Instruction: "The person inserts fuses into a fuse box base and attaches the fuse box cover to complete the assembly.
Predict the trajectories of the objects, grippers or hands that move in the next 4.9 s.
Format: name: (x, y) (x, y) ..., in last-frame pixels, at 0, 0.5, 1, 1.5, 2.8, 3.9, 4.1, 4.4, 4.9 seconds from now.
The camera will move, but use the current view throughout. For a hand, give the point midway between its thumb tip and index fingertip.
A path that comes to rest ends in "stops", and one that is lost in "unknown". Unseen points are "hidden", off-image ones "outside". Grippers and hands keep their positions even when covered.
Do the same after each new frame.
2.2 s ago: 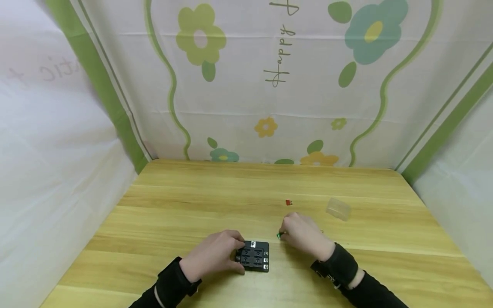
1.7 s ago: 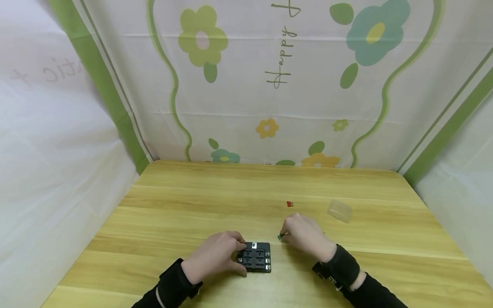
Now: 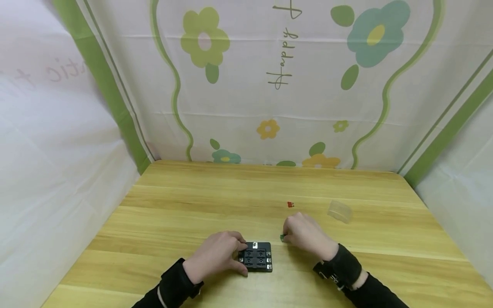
green blade fuse: (283, 238) (283, 237) (278, 229) (273, 224) hidden hidden hidden hidden hidden
right hand: (285, 243) (287, 242) (280, 235) (276, 229) (260, 246) (251, 251) stops

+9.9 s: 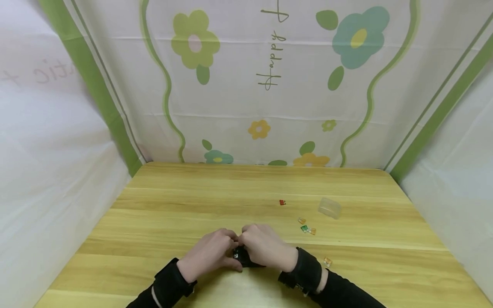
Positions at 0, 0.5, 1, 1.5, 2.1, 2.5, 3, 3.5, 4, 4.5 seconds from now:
right hand: (244, 249) (243, 251) (242, 250) (243, 249) (245, 249) (251, 244) (274, 231) (285, 224) (294, 222) (305, 225)

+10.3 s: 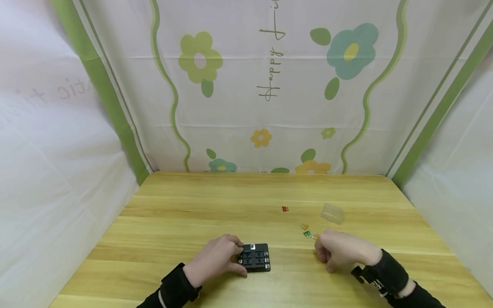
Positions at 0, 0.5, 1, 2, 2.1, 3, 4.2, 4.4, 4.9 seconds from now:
orange blade fuse: hidden hidden hidden hidden hidden (316, 256) (311, 249) (310, 245) (307, 244)
right hand: (329, 268) (327, 267) (328, 267) (330, 263) (330, 262) (319, 257) (312, 249) (311, 248) (308, 248)

